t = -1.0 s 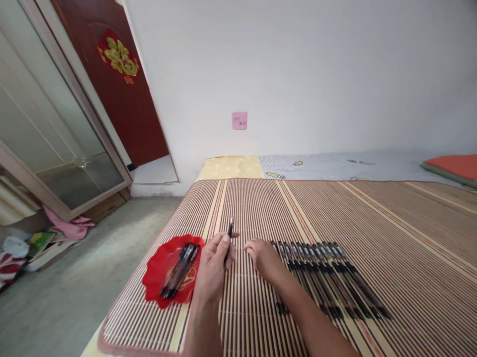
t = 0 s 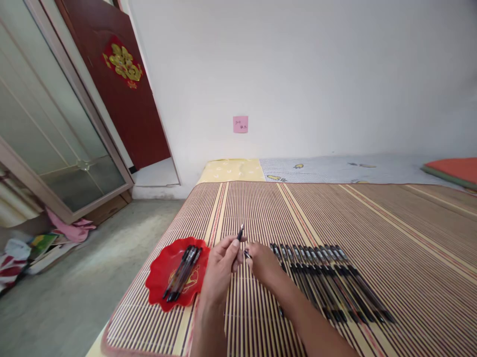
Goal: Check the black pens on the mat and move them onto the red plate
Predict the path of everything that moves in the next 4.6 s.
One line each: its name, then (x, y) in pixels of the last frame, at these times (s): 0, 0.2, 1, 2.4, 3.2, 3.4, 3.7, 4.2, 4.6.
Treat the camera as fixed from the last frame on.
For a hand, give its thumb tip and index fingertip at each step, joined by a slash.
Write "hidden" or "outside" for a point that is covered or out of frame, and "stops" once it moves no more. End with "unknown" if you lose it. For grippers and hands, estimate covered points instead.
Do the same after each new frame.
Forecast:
black pen: (237, 245) (244, 247) (278, 258) (284, 261) (285, 260) (287, 261) (287, 261) (285, 275) (288, 260)
black and clear pen cap: (248, 255) (275, 247) (330, 238) (312, 248) (312, 248) (313, 249) (311, 249) (311, 250) (318, 250)
left hand: (240, 238)/(247, 239) (249, 242)/(256, 242) (282, 257)/(290, 259) (288, 258)/(296, 264) (289, 257)/(295, 263) (291, 258)/(294, 262) (299, 263)/(291, 261) (295, 259)/(298, 278) (300, 262)/(287, 266)
right hand: (251, 256)/(247, 257) (269, 250)/(269, 250) (331, 234)/(326, 232) (296, 243)/(287, 245) (296, 242)/(287, 243) (292, 243)/(291, 250) (290, 242)/(293, 252) (293, 242)/(293, 251) (312, 233)/(303, 230)

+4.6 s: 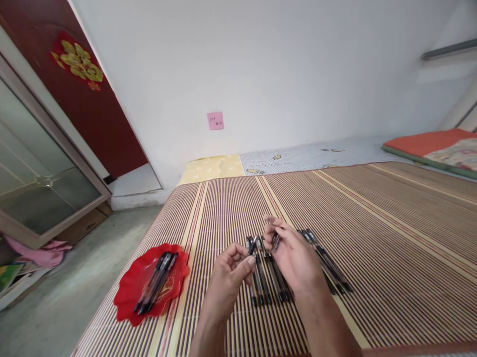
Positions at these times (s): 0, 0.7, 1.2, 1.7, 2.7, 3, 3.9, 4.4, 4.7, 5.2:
black pen: (250, 255) (260, 258) (255, 255) (251, 257) (153, 256) (150, 274) (152, 278) stops
black and clear pen cap: (276, 241) (275, 237) (264, 237) (257, 244) (161, 240) (160, 256) hidden hidden hidden hidden
black pen: (253, 289) (253, 289) (253, 289) (253, 289) (253, 289) (253, 289) (253, 289) (253, 283) (238, 266) (235, 262)
left hand: (259, 256)/(250, 261) (269, 260)/(258, 267) (261, 257)/(258, 259) (252, 253)/(245, 254) (160, 254)/(154, 260) (156, 267)/(149, 276) (183, 251)/(177, 254) (249, 271)/(244, 272) (237, 276)/(239, 266) (243, 266)/(236, 258)
right hand: (270, 225)/(264, 223) (274, 223)/(269, 221) (268, 225)/(258, 221) (255, 230)/(257, 239) (276, 224)/(269, 227) (279, 224)/(273, 227) (286, 219)/(279, 223) (294, 217)/(286, 220) (294, 217)/(286, 219) (288, 220)/(281, 221)

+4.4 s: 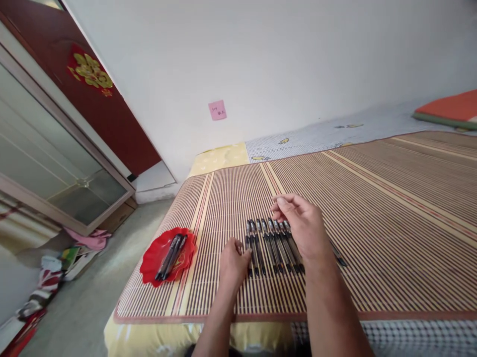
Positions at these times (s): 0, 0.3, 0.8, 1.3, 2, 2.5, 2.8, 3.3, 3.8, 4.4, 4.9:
black pen: (248, 258) (236, 244) (233, 240) (236, 237) (243, 243) (225, 240) (224, 244) (233, 241) (240, 241) stops
pen ink refill: hidden hidden hidden hidden hidden (234, 239) (238, 238) (251, 226) (263, 215) stops
left hand: (248, 249)/(243, 250) (238, 253)/(239, 245) (242, 245)/(236, 239) (248, 248)/(237, 233) (246, 249)/(244, 246) (237, 243)/(234, 249) (240, 236)/(237, 243) (238, 231)/(252, 233) (246, 237)/(259, 238) stops
right hand: (277, 198)/(272, 201) (278, 197)/(273, 200) (273, 200)/(268, 203) (272, 200)/(267, 202) (271, 200)/(268, 204) (266, 218)/(263, 225) (244, 224)/(241, 228) (252, 211)/(253, 219) (278, 198)/(274, 202) stops

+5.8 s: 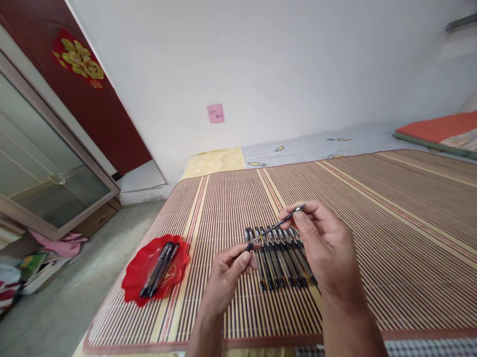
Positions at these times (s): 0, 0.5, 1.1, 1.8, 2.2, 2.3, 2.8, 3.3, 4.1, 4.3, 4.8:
black pen: (247, 254) (250, 255) (246, 260) (250, 266) (252, 268) (251, 268) (253, 257) (256, 270) (255, 259) (225, 243) (166, 255)
pen ink refill: (277, 224) (264, 232) hidden hidden hidden hidden hidden hidden hidden hidden hidden
left hand: (251, 252)/(259, 244) (254, 253)/(259, 252) (249, 247)/(255, 254) (253, 247)/(260, 254) (257, 249)/(259, 258) (256, 248)/(259, 257) (261, 251)/(257, 254) (260, 252)/(271, 264) (262, 259)/(261, 263) (226, 250)/(227, 250) (173, 251)/(172, 250)
right hand: (294, 211)/(286, 212) (271, 220)/(266, 227) (255, 230)/(243, 229) (258, 230)/(255, 239) (254, 237)/(254, 241) (253, 235)/(256, 239) (250, 236)/(251, 243) (256, 228)/(256, 235) (257, 225)/(255, 230) (256, 224)/(253, 225) (264, 220)/(258, 219)

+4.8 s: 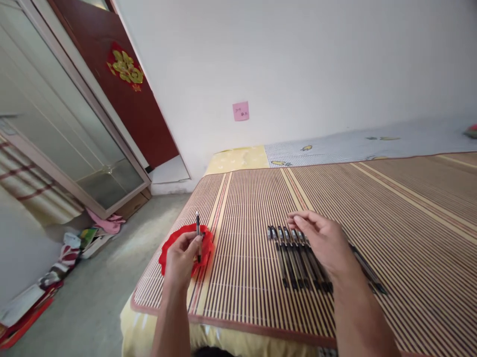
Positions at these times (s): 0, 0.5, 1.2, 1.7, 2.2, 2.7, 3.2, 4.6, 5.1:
black pen: (198, 238) (224, 230) (229, 231) (248, 236) (257, 237) (257, 236) (256, 236) (180, 247) (183, 249)
black and clear pen cap: (270, 233) (271, 228) (251, 252) (287, 214) (281, 216) (269, 225) (268, 224) (188, 232) hidden
left hand: (205, 235)/(203, 235) (229, 228)/(226, 231) (236, 231)/(235, 231) (251, 239)/(252, 238) (257, 243)/(258, 243) (256, 240)/(260, 242) (258, 239)/(259, 240) (182, 248)/(182, 252) (180, 247)/(183, 249)
right hand: (292, 216)/(285, 215) (277, 243)/(264, 237) (254, 256)/(250, 249) (283, 212)/(283, 213) (279, 214)/(277, 214) (267, 223)/(266, 223) (264, 221)/(269, 231) (283, 218)/(281, 219) (289, 216)/(286, 217)

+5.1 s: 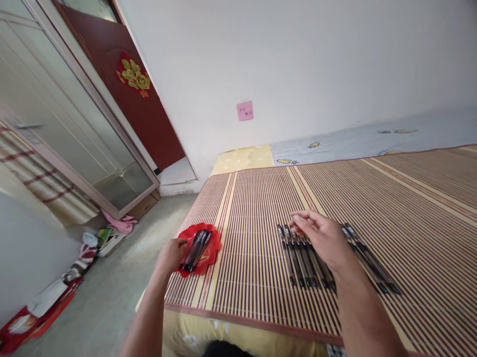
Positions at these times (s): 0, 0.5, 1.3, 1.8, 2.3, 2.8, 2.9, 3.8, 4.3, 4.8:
black pen: (288, 263) (288, 263) (280, 253) (259, 248) (258, 251) (255, 240) (257, 240) (265, 240) (268, 237) (272, 239)
pen ink refill: hidden hidden hidden (263, 247) (262, 250) (260, 234) (262, 234) (273, 229) (310, 208) (304, 210)
left hand: (187, 245)/(190, 247) (261, 239)/(259, 238) (280, 259)/(279, 241) (259, 253)/(255, 253) (253, 255)/(256, 256) (259, 242)/(257, 246) (263, 241)/(259, 244) (269, 239)/(268, 238) (270, 241)/(271, 241) (274, 244)/(275, 243)
right hand: (293, 214)/(290, 216) (317, 204)/(312, 205) (317, 204)/(311, 205) (311, 205)/(306, 208) (302, 208)/(298, 212) (279, 222)/(275, 224) (270, 227)/(267, 228) (272, 223)/(277, 229) (312, 204)/(309, 209) (305, 208)/(304, 213)

